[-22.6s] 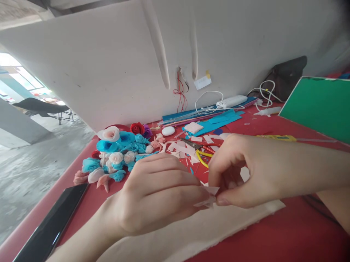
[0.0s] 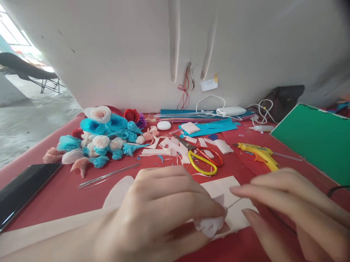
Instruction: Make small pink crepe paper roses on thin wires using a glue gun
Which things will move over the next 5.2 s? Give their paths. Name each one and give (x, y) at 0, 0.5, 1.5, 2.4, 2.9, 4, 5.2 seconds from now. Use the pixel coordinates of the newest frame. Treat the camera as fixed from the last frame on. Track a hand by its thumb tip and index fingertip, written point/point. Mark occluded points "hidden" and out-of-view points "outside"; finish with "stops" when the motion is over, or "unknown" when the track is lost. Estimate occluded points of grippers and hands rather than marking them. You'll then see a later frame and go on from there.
pink crepe paper rose on wire: (211, 220) (212, 214) (209, 185) (203, 181) (204, 177) (202, 180) (213, 158)
left hand: (217, 225)/(232, 221) (225, 234)/(233, 215) (210, 197)/(216, 162) (207, 189)/(212, 171) (206, 189)/(216, 191) (201, 192)/(211, 205) (203, 168)/(189, 188)
right hand: (246, 206)/(234, 198) (225, 219)/(217, 225) (217, 203)/(214, 214) (210, 207)/(212, 210) (209, 202)/(206, 194) (209, 212)/(204, 188) (218, 185)/(214, 175)

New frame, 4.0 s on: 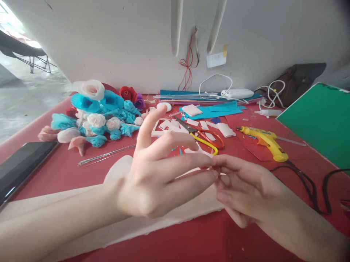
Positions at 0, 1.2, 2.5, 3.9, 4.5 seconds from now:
pink crepe paper rose on wire: (203, 157) (216, 135) (210, 146) (210, 157) (208, 156)
left hand: (202, 168)/(212, 181) (205, 145)/(189, 165) (214, 165)/(214, 157) (219, 170)/(220, 174) (217, 169)/(219, 177)
right hand: (209, 188)/(204, 166) (220, 162)/(216, 153) (219, 159)/(214, 166) (216, 169)/(209, 185) (213, 170)/(212, 188)

